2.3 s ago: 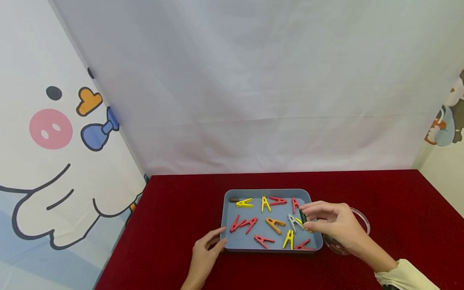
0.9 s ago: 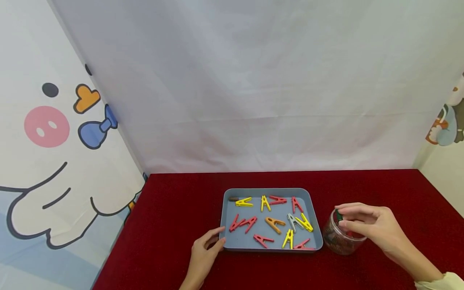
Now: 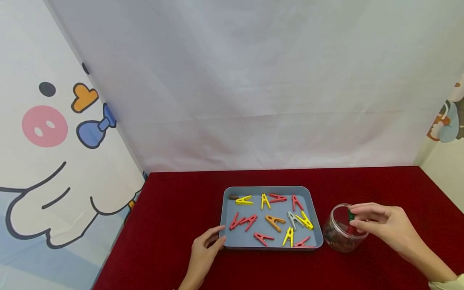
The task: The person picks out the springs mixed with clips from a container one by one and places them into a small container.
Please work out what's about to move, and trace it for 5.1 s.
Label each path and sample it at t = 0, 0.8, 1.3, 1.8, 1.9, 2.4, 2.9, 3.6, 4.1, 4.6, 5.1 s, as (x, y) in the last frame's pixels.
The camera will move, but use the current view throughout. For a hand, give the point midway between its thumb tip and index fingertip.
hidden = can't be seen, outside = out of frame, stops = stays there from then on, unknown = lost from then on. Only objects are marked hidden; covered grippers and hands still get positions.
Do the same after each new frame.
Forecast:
green spring: (351, 214) (344, 227) stops
right hand: (342, 211) (340, 208) (324, 202) (306, 200) (302, 200) (286, 199) (273, 199) (260, 197) (251, 196) (244, 195) (238, 194)

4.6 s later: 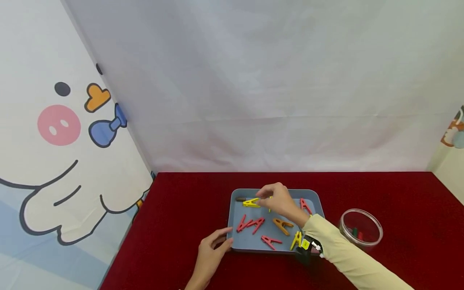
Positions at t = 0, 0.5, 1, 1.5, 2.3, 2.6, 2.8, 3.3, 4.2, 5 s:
brown spring: (241, 199) (241, 199) (241, 199) (239, 197) (237, 202) (237, 203) (237, 203) (236, 203) (240, 206) (249, 208)
right hand: (252, 197) (246, 196) (238, 195) (239, 200) (233, 200) (233, 203) (232, 203) (233, 203) (236, 205) (246, 206)

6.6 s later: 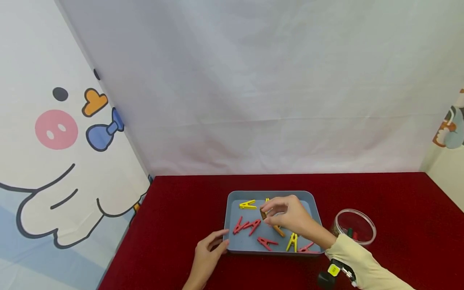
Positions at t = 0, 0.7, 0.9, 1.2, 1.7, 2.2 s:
brown spring: (263, 213) (276, 217) (279, 217) (284, 218) (300, 219) (319, 221)
right hand: (258, 212) (270, 215) (274, 215) (279, 216) (293, 218) (309, 217)

